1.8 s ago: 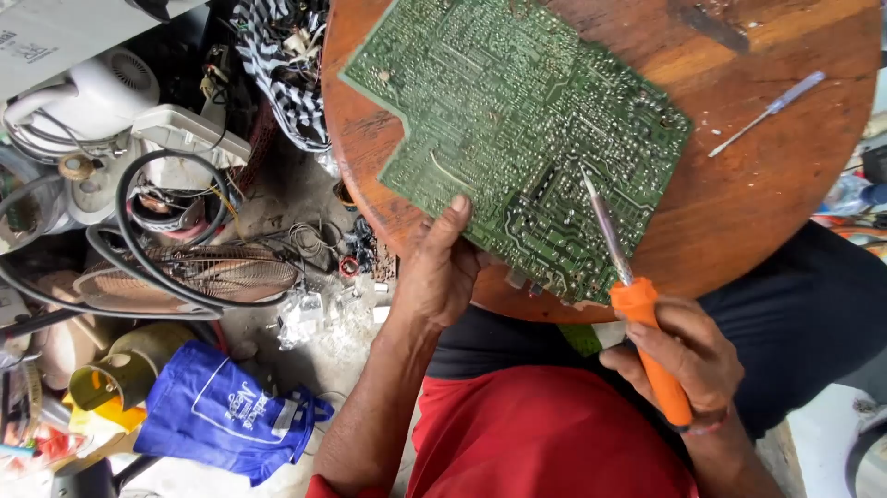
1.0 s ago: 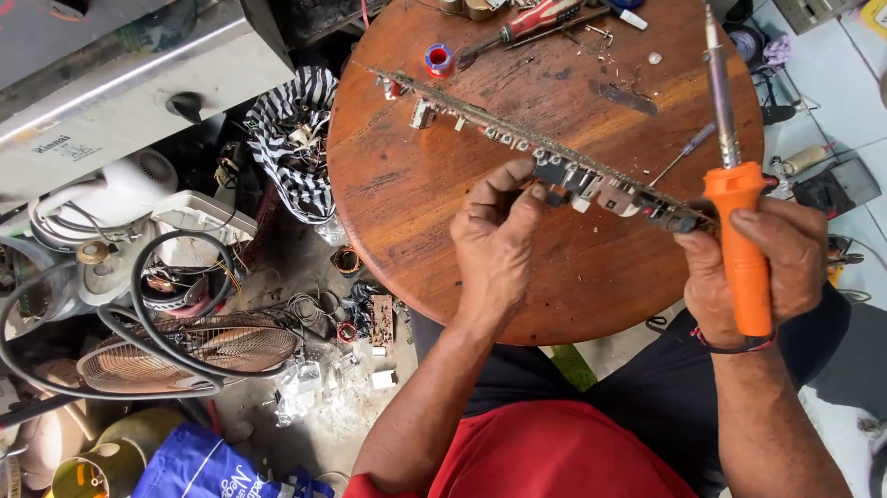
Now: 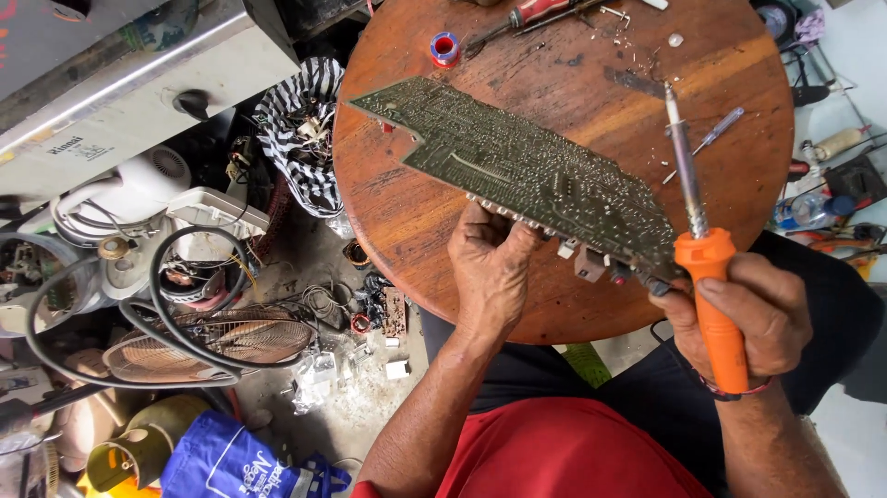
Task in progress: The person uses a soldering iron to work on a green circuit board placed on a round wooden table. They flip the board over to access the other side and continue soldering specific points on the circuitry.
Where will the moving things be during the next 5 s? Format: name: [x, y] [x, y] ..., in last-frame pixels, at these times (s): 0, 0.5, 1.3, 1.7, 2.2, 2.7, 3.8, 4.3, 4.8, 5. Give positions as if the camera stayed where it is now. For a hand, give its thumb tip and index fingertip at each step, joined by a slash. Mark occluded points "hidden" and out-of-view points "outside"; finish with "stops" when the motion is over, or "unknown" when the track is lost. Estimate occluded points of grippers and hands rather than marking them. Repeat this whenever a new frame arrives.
green circuit board: [527, 169] [506, 196] [498, 198] stops
orange-handled soldering iron: [704, 253] [630, 302] [622, 335] [590, 332] [581, 330] [580, 330] [578, 328] [588, 320] [588, 324] [588, 329]
left hand: [534, 212]/[508, 230] [504, 251]/[501, 280] [462, 268]/[437, 259] [440, 278]/[430, 268] [444, 277]/[432, 271] [443, 276]/[434, 265] [439, 267]/[408, 254] [445, 277]/[460, 271] [442, 272]/[425, 258] [443, 274]/[430, 258]
right hand: [669, 293]/[706, 286] [606, 340]/[631, 334] [627, 383]/[639, 354] [593, 368]/[608, 340] [584, 366]/[597, 338] [583, 365]/[594, 339] [582, 363]/[595, 336] [600, 350]/[611, 324] [599, 356]/[610, 328] [599, 363]/[609, 334]

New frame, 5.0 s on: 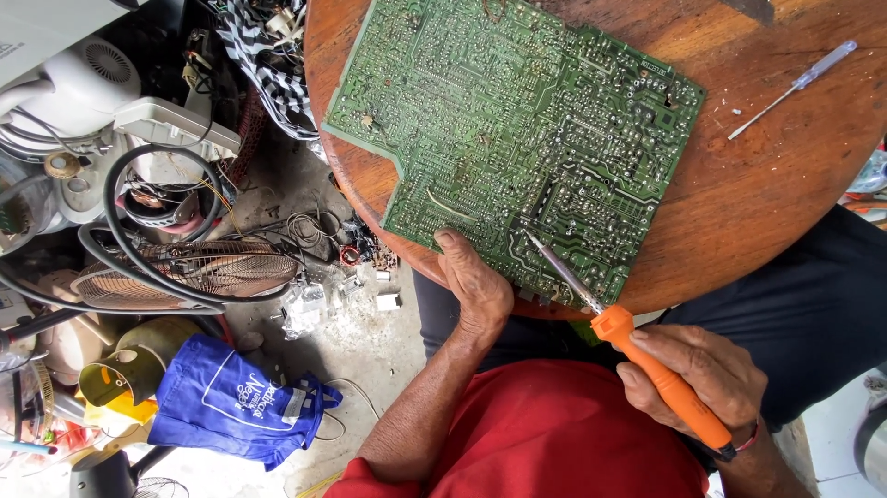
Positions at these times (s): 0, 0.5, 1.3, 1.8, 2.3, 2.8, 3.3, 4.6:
left hand: [443, 239]/[428, 212] [442, 237]/[413, 214] [443, 240]/[464, 233] [447, 242]/[455, 258] [442, 237]/[423, 214] [443, 236]/[385, 217] [443, 238]/[375, 228] [436, 237]/[367, 217]

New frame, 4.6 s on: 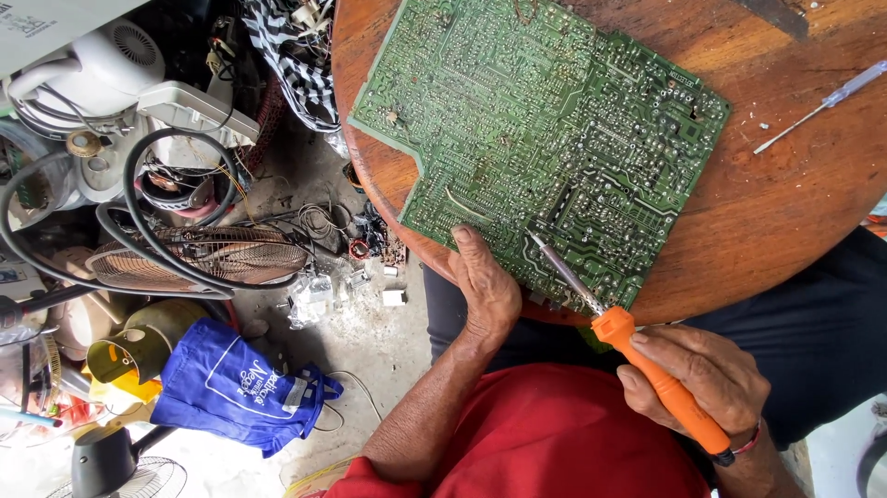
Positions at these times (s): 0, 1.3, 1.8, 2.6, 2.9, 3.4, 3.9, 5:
orange-handled soldering iron: [614, 326] [610, 317] [604, 311] [631, 269] [633, 269] [630, 271] [638, 277] [597, 313]
left hand: [455, 235]/[386, 212] [431, 212]/[379, 209] [442, 211]/[384, 206] [443, 213]/[381, 199] [444, 213]/[384, 198] [445, 216]/[385, 203] [443, 214]/[383, 201] [433, 226]/[383, 205]
right hand: [621, 368]/[642, 340] [623, 358]/[639, 328] [615, 353]/[631, 320] [660, 292]/[652, 265] [664, 290]/[655, 265] [660, 299]/[655, 268] [668, 304]/[666, 277] [604, 351]/[613, 327]

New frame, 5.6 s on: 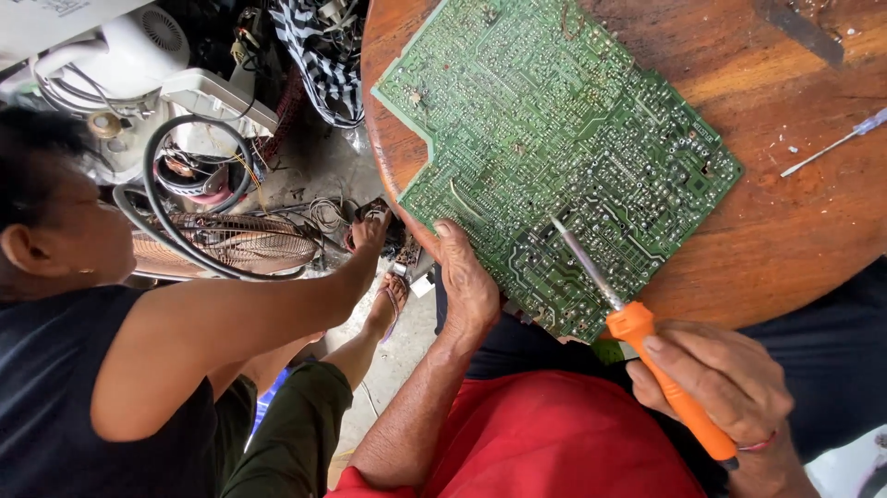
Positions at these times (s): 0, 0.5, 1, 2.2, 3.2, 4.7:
orange-handled soldering iron: [631, 324] [601, 329] [596, 328] [620, 307] [626, 311] [617, 338]
left hand: [437, 227]/[394, 206] [444, 223]/[396, 195] [443, 224]/[394, 193] [449, 222]/[396, 196] [445, 225]/[413, 205] [434, 225]/[422, 191]
right hand: [632, 361]/[650, 344] [605, 366]/[622, 343] [601, 364]/[618, 342] [643, 342]/[644, 310] [648, 344]/[648, 315] [629, 383]/[643, 356]

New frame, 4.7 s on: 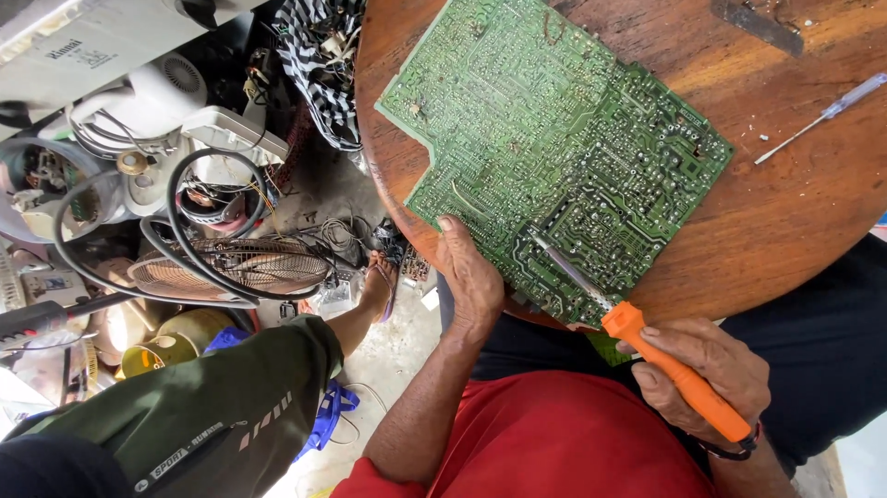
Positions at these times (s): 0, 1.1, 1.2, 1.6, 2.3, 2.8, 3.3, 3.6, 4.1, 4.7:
orange-handled soldering iron: [624, 322] [615, 321] [614, 318] [607, 311] [613, 303] [609, 305] [597, 304] [603, 304] [616, 305] [771, 159]
left hand: [441, 223]/[428, 196] [460, 211]/[468, 256] [458, 212]/[465, 238] [460, 209]/[466, 216] [463, 210]/[475, 230] [463, 208]/[471, 243] [463, 207]/[479, 217] [464, 206]/[472, 243] [462, 205]/[455, 194] [469, 211]/[395, 202]
right hand: [640, 365]/[651, 338] [625, 362]/[640, 329] [625, 361]/[640, 328] [625, 351]/[635, 314] [627, 342]/[635, 309] [625, 342]/[632, 313] [605, 342]/[616, 314] [609, 341]/[619, 316] [634, 339]/[640, 313] [758, 206]/[806, 184]

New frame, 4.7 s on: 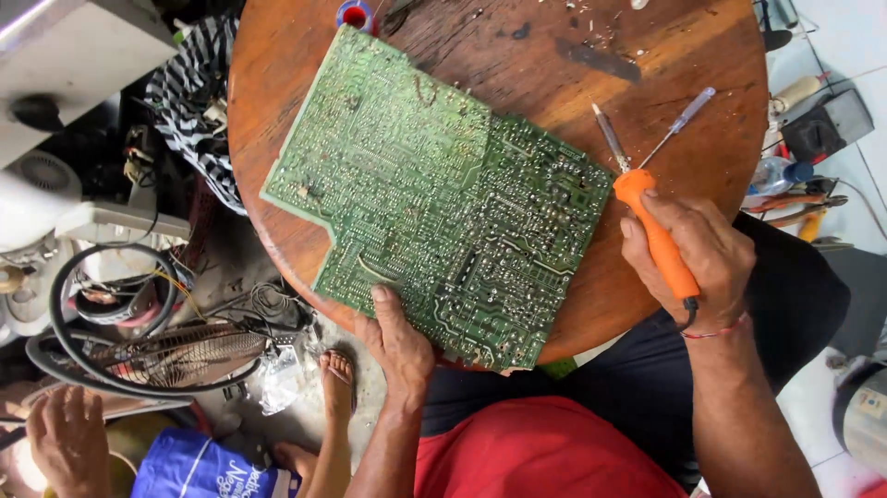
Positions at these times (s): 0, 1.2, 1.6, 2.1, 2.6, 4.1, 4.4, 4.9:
green circuit board: [437, 205] [453, 204] [451, 205] [456, 203] [441, 211] [431, 218] [441, 215] [439, 215]
orange-handled soldering iron: [638, 191] [523, 366] [521, 360] [530, 362] [523, 362] [530, 364] [524, 370] [520, 366]
left hand: [376, 290]/[301, 290] [402, 303]/[387, 292] [401, 301]/[383, 294] [401, 303]/[378, 293] [365, 297]/[379, 283] [350, 302]/[378, 297] [363, 301]/[379, 328] [359, 301]/[379, 332]
right hand: [638, 233]/[670, 211] [533, 402]/[541, 375] [532, 396]/[540, 368] [538, 397]/[545, 368] [540, 396]/[547, 368] [544, 398]/[553, 369] [540, 406]/[547, 379] [535, 402]/[543, 372]

